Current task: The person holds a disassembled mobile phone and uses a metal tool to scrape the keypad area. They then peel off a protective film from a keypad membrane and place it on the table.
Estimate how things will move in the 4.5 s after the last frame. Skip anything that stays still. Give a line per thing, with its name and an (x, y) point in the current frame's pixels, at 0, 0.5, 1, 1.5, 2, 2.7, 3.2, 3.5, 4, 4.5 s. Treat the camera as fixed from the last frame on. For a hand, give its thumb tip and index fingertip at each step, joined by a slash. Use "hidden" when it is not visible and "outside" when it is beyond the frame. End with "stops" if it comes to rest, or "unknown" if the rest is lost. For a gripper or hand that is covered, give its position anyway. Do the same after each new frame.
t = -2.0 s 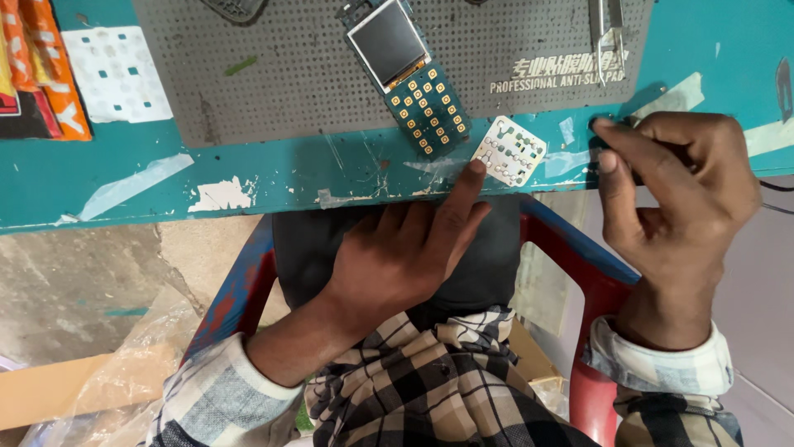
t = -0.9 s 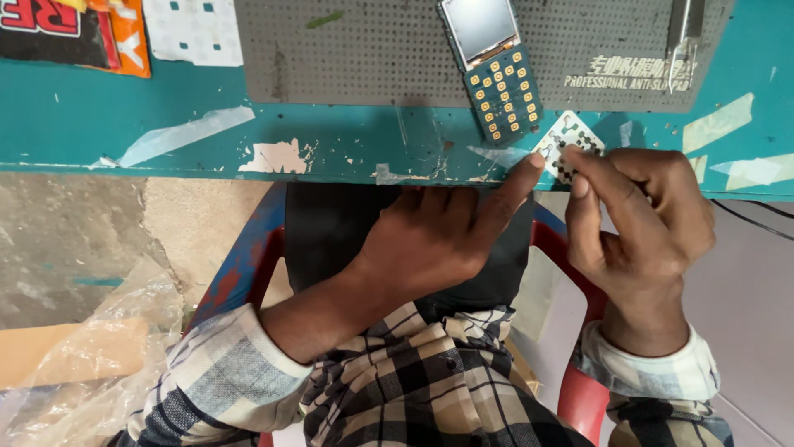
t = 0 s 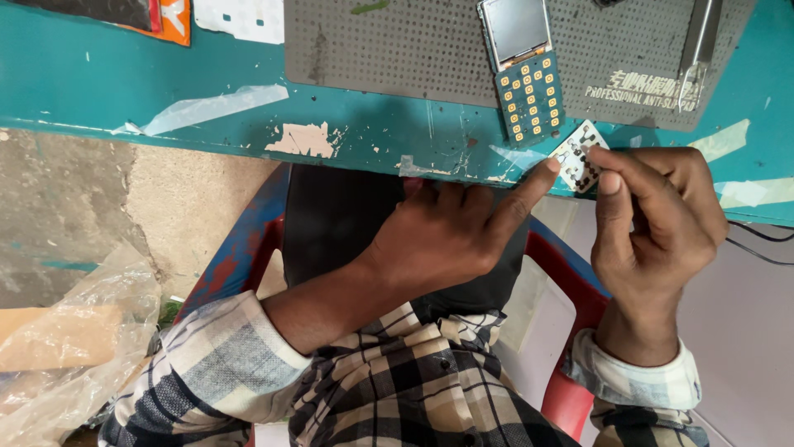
left hand: (486, 199)/(547, 159) (494, 201)/(547, 160) (484, 197)/(546, 161) (490, 200)/(545, 159) (497, 200)/(547, 156) (491, 198)/(546, 158) (495, 200)/(543, 159) (511, 208)/(539, 161) stops
right hand: (603, 167)/(604, 154) (593, 168)/(586, 152) (605, 167)/(602, 159) (598, 169)/(591, 162) (603, 168)/(600, 165) (612, 167)/(608, 161) (748, 178)/(757, 165) (703, 184)/(700, 166) (698, 179)/(690, 165) (734, 211)/(718, 199)

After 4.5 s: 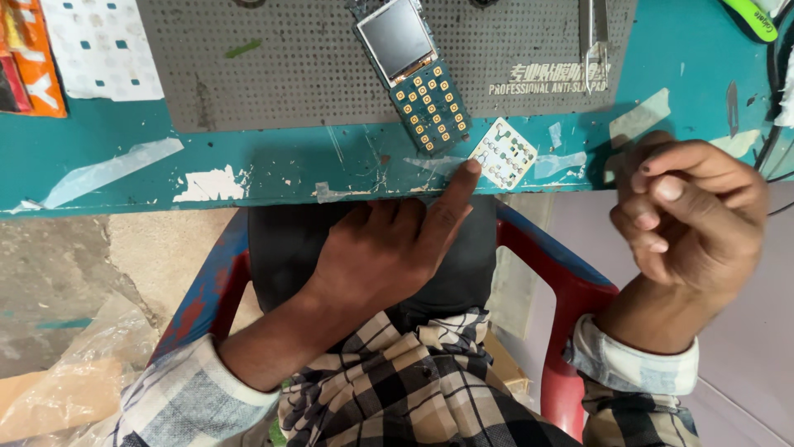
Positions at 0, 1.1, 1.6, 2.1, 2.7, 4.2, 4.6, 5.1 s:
left hand: (459, 212)/(465, 159) (450, 207)/(468, 160) (440, 207)/(470, 160) (450, 209)/(470, 159) (468, 212)/(472, 158) (457, 213)/(470, 158) (462, 212)/(469, 157) (480, 217)/(468, 162)
right hand: (669, 178)/(651, 168) (550, 172)/(559, 158) (542, 180)/(556, 158) (546, 173)/(561, 161) (552, 152)/(554, 146) (569, 143)/(564, 139) (559, 147)/(560, 146) (556, 150)/(555, 147)

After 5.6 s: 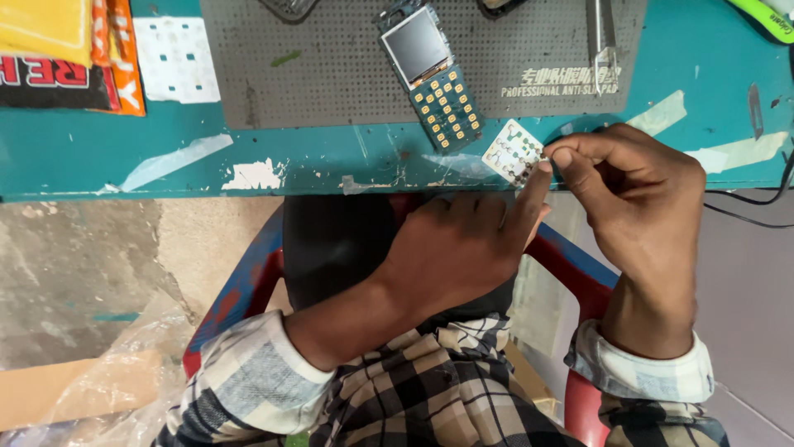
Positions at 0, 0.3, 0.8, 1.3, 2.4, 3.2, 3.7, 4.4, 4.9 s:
left hand: (536, 217)/(536, 162) (541, 214)/(536, 155) (540, 216)/(528, 155) (530, 215)/(529, 158) (510, 212)/(536, 161) (530, 212)/(534, 161) (499, 222)/(519, 176) (480, 204)/(484, 157) (489, 206)/(485, 156)
right hand: (559, 151)/(558, 151) (556, 153)/(555, 147) (554, 156)/(554, 148) (555, 171)/(559, 152) (576, 162)/(560, 150) stops

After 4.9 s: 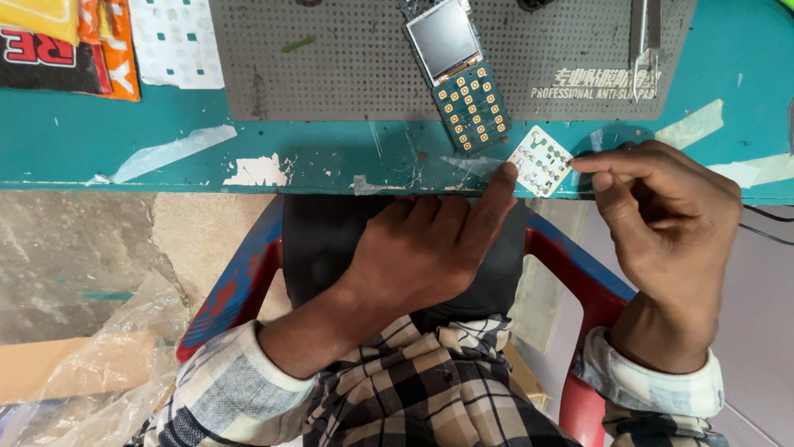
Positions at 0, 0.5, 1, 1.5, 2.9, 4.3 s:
right hand: (599, 171)/(588, 157) (599, 174)/(591, 160) (603, 181)/(585, 163) (606, 176)/(591, 157) (605, 179)/(587, 159) (673, 170)/(663, 147)

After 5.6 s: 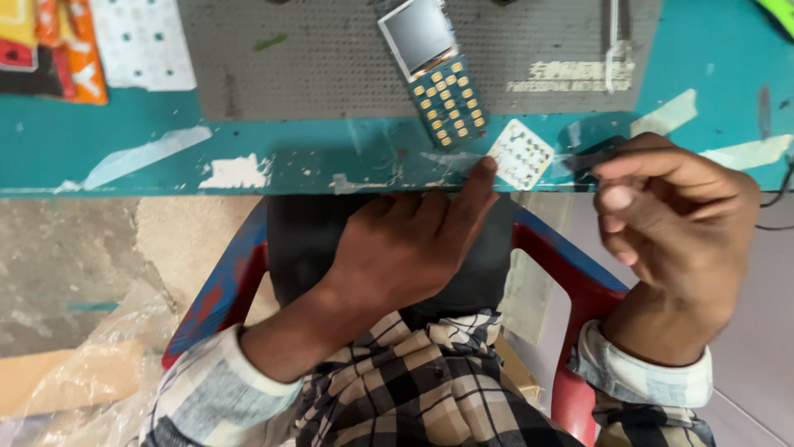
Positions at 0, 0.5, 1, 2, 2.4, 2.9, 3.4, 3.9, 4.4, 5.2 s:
left hand: (483, 204)/(481, 155) (493, 206)/(483, 153) (498, 211)/(487, 154) (510, 197)/(518, 163) (524, 188)/(528, 149) (524, 190)/(524, 156) (512, 179)/(507, 167) (501, 175)/(508, 158) (488, 161)/(501, 156) (465, 208)/(490, 154)
right hand: (611, 187)/(607, 165) (546, 170)/(549, 158) (554, 152)/(555, 147) (563, 147)/(557, 142) (571, 154)/(564, 146) (568, 162)/(561, 150) (561, 159)/(554, 149) (558, 161)/(551, 150) (551, 170)/(545, 156) (544, 163)/(538, 144)

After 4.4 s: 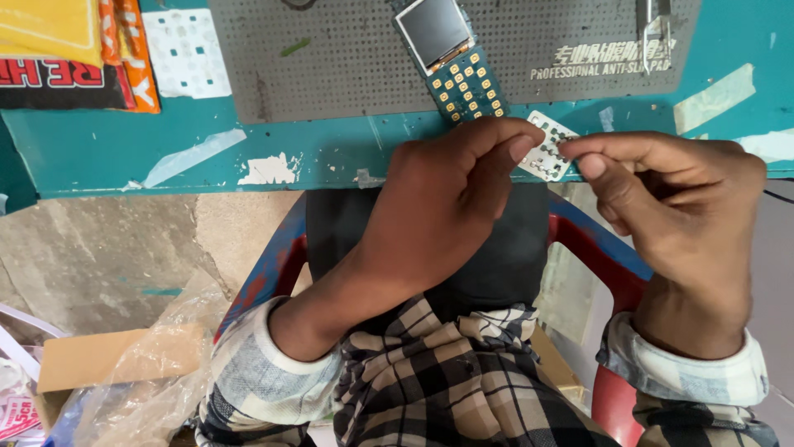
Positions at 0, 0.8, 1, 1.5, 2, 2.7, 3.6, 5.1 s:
left hand: (516, 150)/(531, 145) (494, 199)/(518, 143) (500, 194)/(513, 141) (488, 166)/(514, 157) (418, 137)/(435, 135) (446, 160)/(421, 190) (479, 199)/(494, 187) (479, 193)/(475, 195)
right hand: (587, 157)/(580, 143) (579, 151)/(573, 130) (583, 146)/(575, 128) (596, 143)/(589, 127) (729, 101)/(710, 116) (593, 149)/(584, 137) (586, 144)/(575, 128) (749, 103)/(744, 83)

